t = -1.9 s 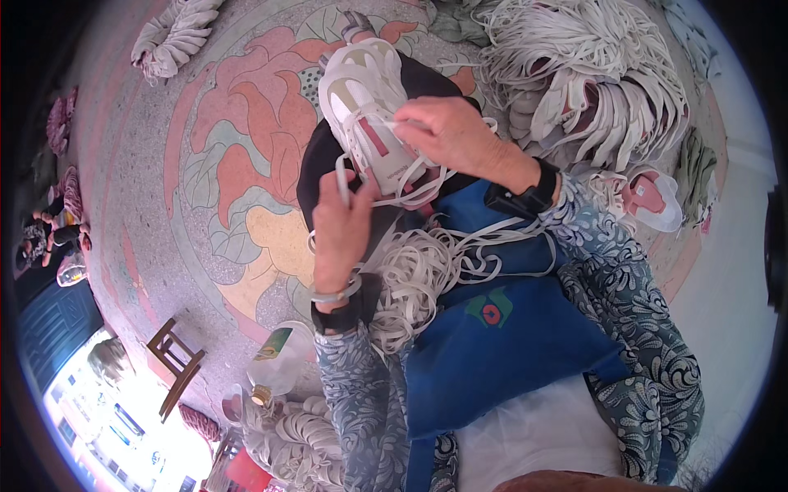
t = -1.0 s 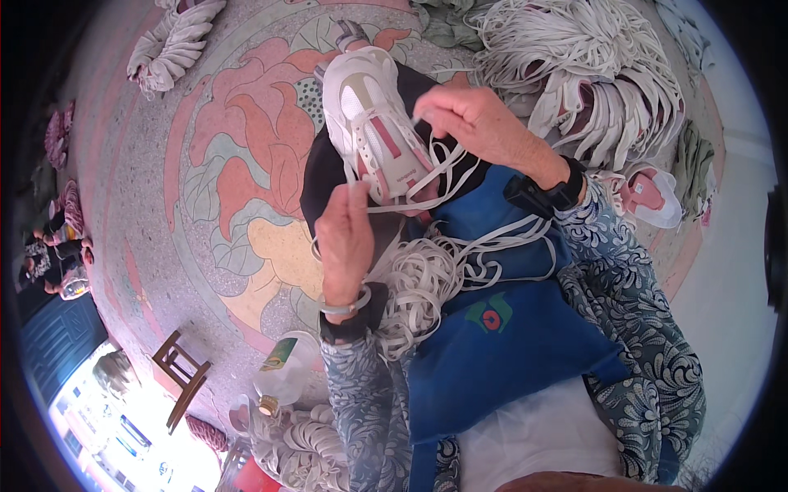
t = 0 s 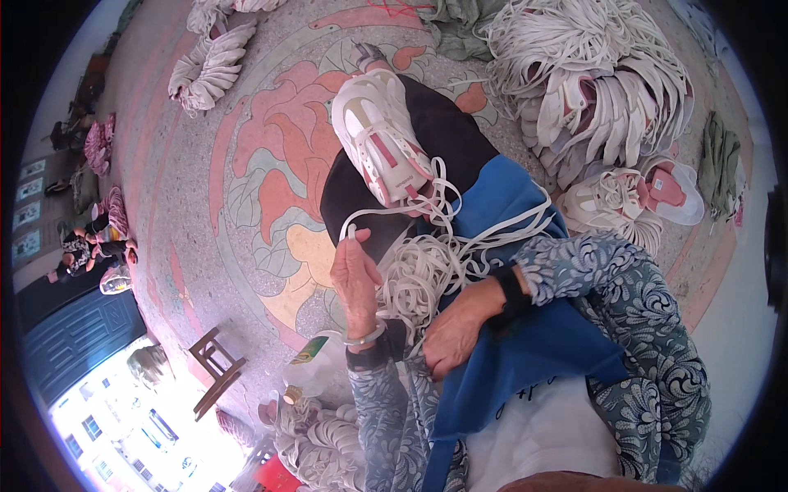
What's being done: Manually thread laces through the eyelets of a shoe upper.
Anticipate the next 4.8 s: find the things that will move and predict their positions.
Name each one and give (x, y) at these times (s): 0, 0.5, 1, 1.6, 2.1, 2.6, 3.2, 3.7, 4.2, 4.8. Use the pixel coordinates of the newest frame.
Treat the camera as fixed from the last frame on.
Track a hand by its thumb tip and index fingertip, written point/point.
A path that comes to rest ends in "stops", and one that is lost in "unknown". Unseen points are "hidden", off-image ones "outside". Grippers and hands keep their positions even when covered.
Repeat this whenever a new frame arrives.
white shoelace: (431, 207) (428, 207) (430, 204) (429, 190) (442, 200) stops
left hand: (352, 239)/(371, 233) (362, 234)/(374, 231) (323, 230)/(323, 221) (319, 196)/(319, 182) (381, 159)/(366, 165) (378, 161)/(363, 168) (382, 160)/(368, 168) (385, 160)/(370, 166) (399, 165)/(370, 165) (393, 162)/(374, 162)
right hand: (447, 376)/(451, 365) (442, 376)/(441, 371) (447, 90)/(436, 94) (467, 60)/(457, 57) (396, 141)/(391, 133) (402, 142)/(399, 133) (406, 142)/(407, 135) (399, 136)/(396, 131) (398, 141)/(395, 136) (395, 129)/(397, 128)

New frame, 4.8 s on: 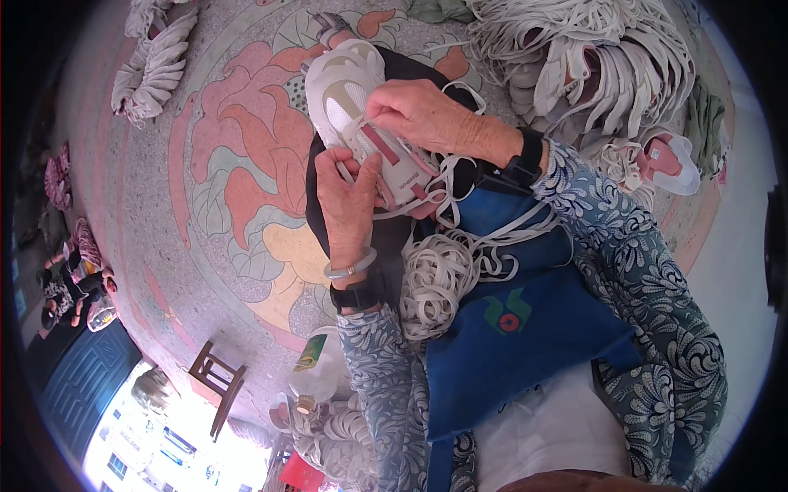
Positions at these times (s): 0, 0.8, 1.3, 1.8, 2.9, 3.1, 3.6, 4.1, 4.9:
white shoelace: (443, 192) (442, 195) (441, 191) (441, 183) (418, 96) (416, 90) (397, 91) (388, 131) (385, 122)
left hand: (382, 156)/(357, 157) (383, 156)/(360, 156) (361, 149)/(344, 148) (361, 146)/(352, 132) (331, 209)/(335, 194) (353, 194)/(357, 187) (332, 200)/(338, 194) (366, 216)/(370, 208) (380, 211)/(371, 185)
right hand: (380, 117)/(382, 114) (373, 122)/(375, 115) (390, 103)/(388, 89) (409, 106)/(407, 95) (412, 232)/(399, 229) (415, 204)/(393, 185) (381, 191)/(387, 193) (391, 203)/(394, 201) (386, 215)/(376, 203)

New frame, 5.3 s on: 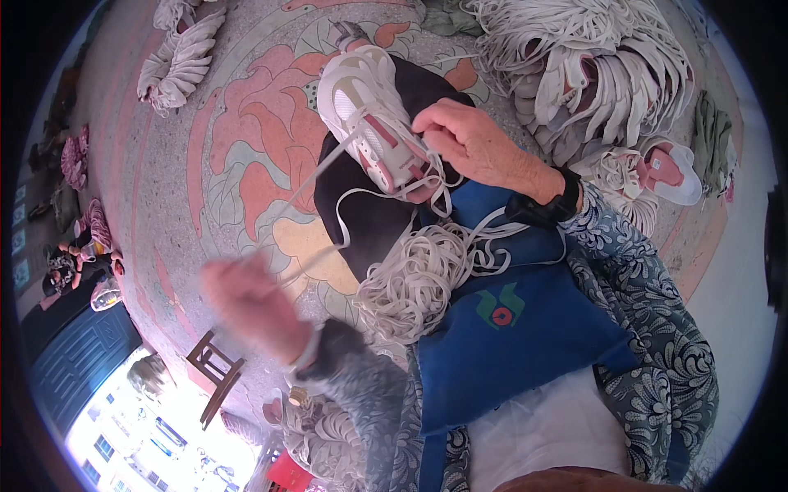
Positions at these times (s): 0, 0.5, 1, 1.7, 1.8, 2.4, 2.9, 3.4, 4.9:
white shoelace: (345, 145) (320, 183) (347, 170) (362, 164) (368, 161) (386, 157) (387, 168) (389, 167) (393, 163)
left hand: (217, 277)/(226, 268) (171, 454)/(169, 449) (190, 405)/(182, 390) (327, 167)/(332, 163) (335, 160)/(339, 159) (379, 157)/(377, 144) (382, 166)/(380, 157) (382, 162)/(381, 153) (382, 158)/(378, 150)
right hand: (432, 133)/(420, 126) (428, 169)/(417, 139) (410, 120)/(406, 117) (384, 133)/(382, 127) (386, 138)/(384, 133) (393, 142)/(384, 133) (399, 150)/(390, 143) (404, 160)/(402, 161) (402, 148)/(392, 141)

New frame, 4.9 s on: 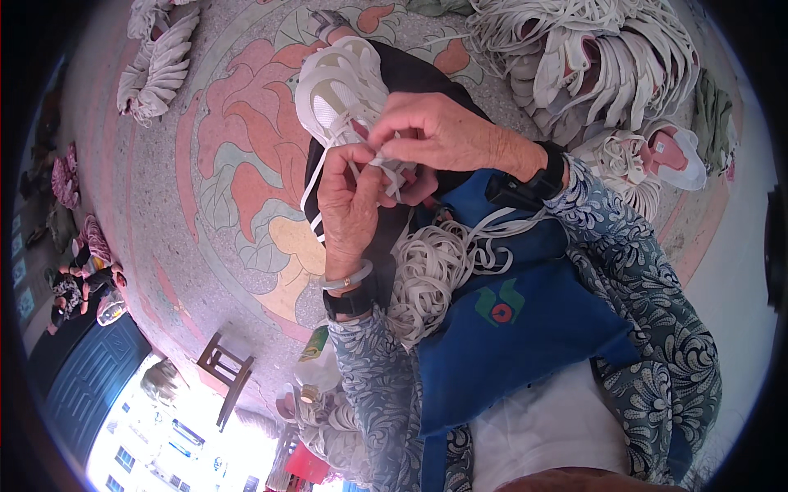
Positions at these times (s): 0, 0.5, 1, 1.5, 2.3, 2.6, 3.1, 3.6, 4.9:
white shoelace: (384, 166) (377, 154) (376, 148) (397, 120) (413, 140) (410, 160) (407, 163) (394, 91) (390, 88)
left hand: (372, 161)/(368, 152) (375, 160)/(370, 151) (370, 162)/(368, 156) (329, 162)/(327, 158) (307, 188)/(301, 186) (359, 198)/(352, 193) (260, 306)/(252, 289) (252, 404)/(244, 396) (392, 199)/(399, 183)
right hand: (393, 149)/(382, 142) (395, 135)/(398, 140) (407, 119)/(394, 126) (622, 30)/(621, 37) (690, 60)/(685, 53) (498, 100)/(486, 98) (451, 206)/(458, 193) (497, 159)/(502, 152) (493, 211)/(494, 205)

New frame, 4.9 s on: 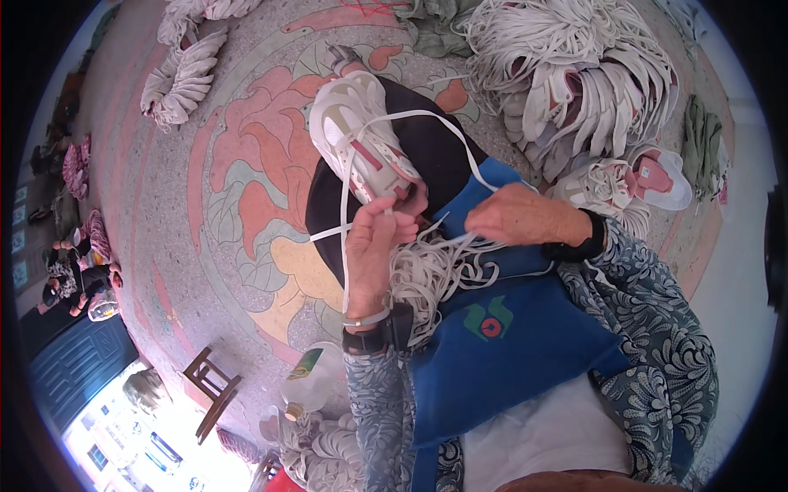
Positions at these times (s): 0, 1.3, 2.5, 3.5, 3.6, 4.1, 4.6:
white shoelace: (394, 116) (381, 122) (384, 122) (419, 247) (449, 309) (420, 315) (431, 299)
left hand: (389, 214)/(397, 202) (399, 214)/(409, 198) (435, 237)/(434, 226) (488, 331)/(506, 307) (439, 341)/(442, 328) (410, 334)/(417, 321) (419, 311)/(424, 292)
right hand: (482, 231)/(483, 226) (427, 222)/(426, 222) (508, 120)/(487, 132) (512, 104)/(493, 110) (513, 100)/(492, 104) (572, 49)/(550, 36) (650, 63)/(637, 44)

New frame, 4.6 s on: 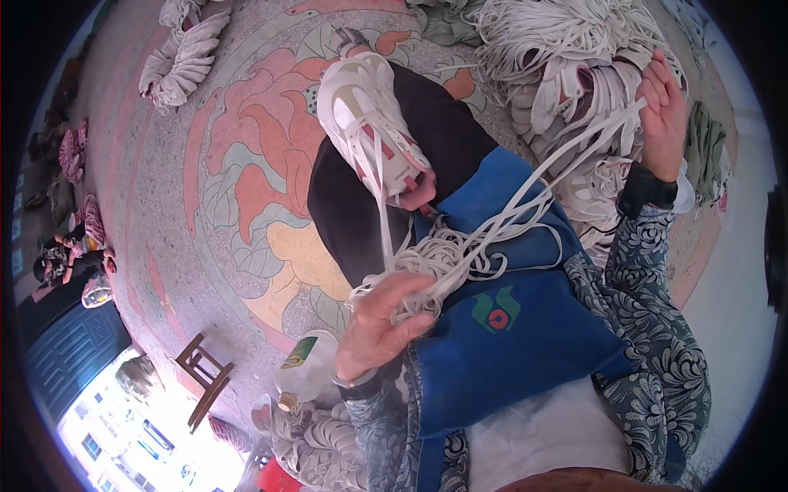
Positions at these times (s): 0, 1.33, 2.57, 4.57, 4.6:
white shoelace: (437, 289) (382, 127) (402, 112) (381, 130) (381, 130)
left hand: (424, 301)/(430, 282) (230, 272)/(243, 287) (255, 316)/(250, 297) (342, 147)/(341, 149) (342, 148)/(341, 150)
right hand: (666, 68)/(655, 48) (422, 99)/(410, 97) (475, 189)/(455, 192) (429, 145)/(428, 136) (426, 143)/(426, 135)

